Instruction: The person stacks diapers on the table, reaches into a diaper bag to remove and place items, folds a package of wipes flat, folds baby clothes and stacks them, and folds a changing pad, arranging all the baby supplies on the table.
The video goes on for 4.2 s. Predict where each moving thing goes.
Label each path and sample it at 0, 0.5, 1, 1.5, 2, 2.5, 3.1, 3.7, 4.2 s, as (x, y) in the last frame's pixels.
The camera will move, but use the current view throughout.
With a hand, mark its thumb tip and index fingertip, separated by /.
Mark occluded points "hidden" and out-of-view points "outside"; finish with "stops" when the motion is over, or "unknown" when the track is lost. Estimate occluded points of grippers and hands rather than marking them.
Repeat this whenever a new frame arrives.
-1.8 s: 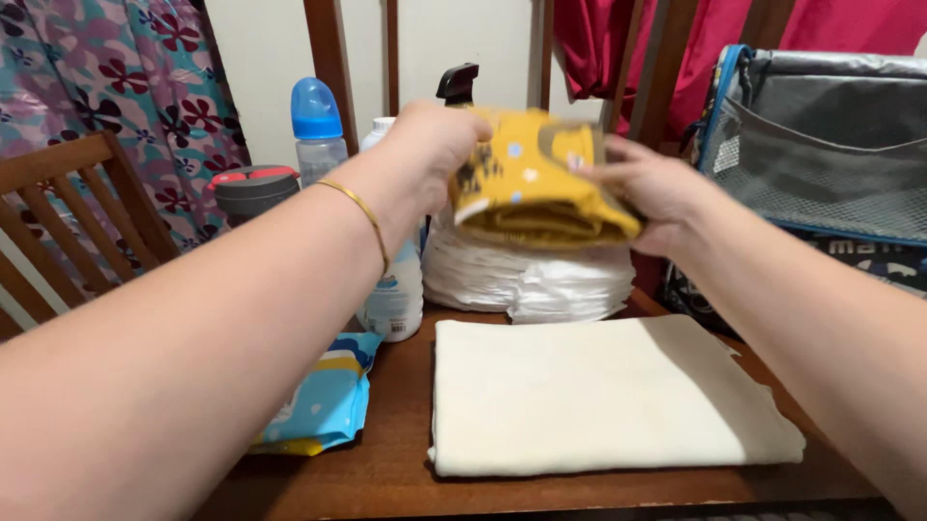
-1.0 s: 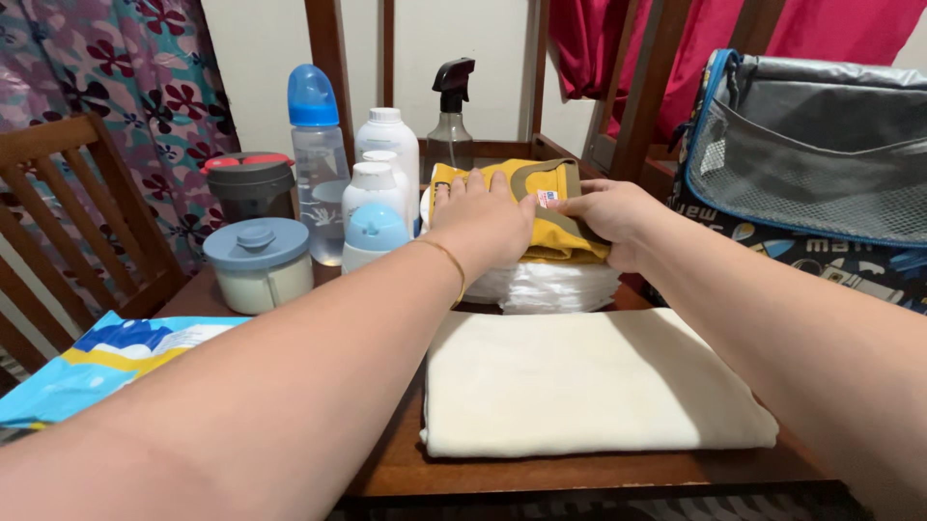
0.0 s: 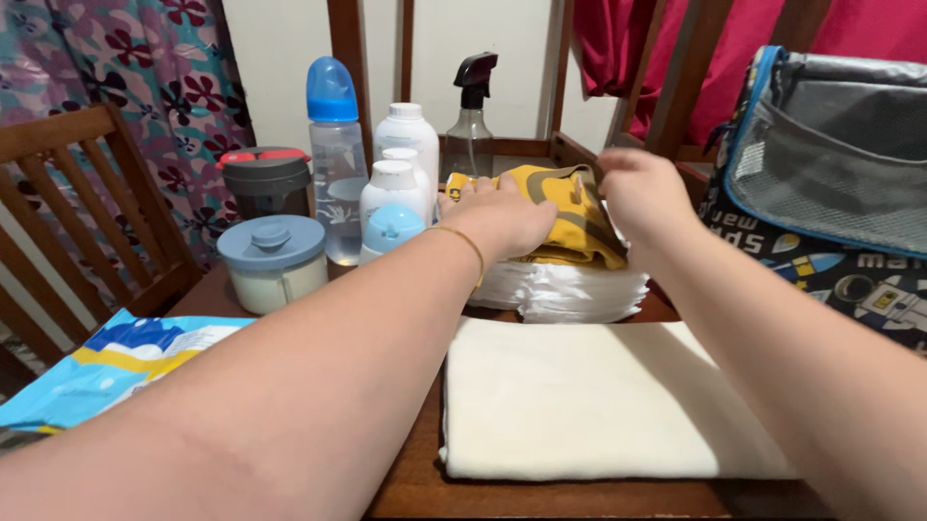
cream folded changing pad: (608, 399) (608, 399) (608, 399) (608, 399) (587, 392) (631, 386) (604, 417) stops
left hand: (545, 206)/(503, 176) (541, 204)/(502, 174) (548, 204)/(510, 174) (571, 330)/(563, 313) (558, 364)/(476, 345) (549, 343)/(530, 287) (542, 421)/(493, 407) (536, 370)/(513, 335) (533, 370)/(509, 342)
right hand: (600, 189)/(583, 162) (581, 236)/(545, 210) (565, 200)/(553, 187) (603, 320)/(578, 303) (642, 355)/(648, 318) (697, 353)/(698, 302) (753, 339)/(714, 334) (628, 384)/(620, 325) (686, 365)/(672, 335)

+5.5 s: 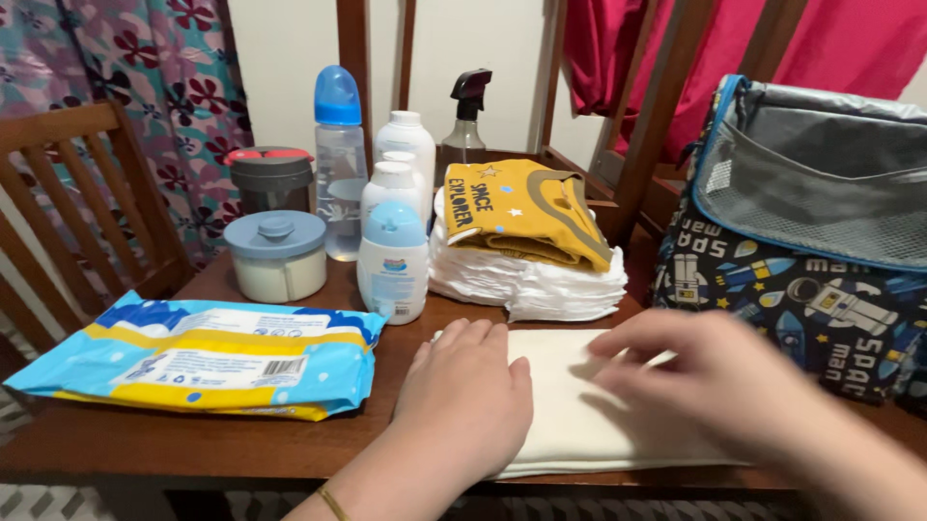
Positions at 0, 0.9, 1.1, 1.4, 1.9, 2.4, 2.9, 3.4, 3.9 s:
left hand: (520, 364)/(500, 338) (521, 363)/(498, 343) (518, 368)/(495, 347) (592, 438)/(569, 433) (616, 433)/(613, 384) (656, 459)/(610, 379) (662, 483)/(613, 423) (644, 492)/(618, 458) (565, 439)/(531, 366)
right hand: (603, 377)/(597, 358) (584, 380)/(590, 378) (643, 311)/(636, 335) (670, 302)/(658, 326) (663, 306)/(654, 319) (652, 313)/(646, 321) (651, 314)/(641, 322) stops

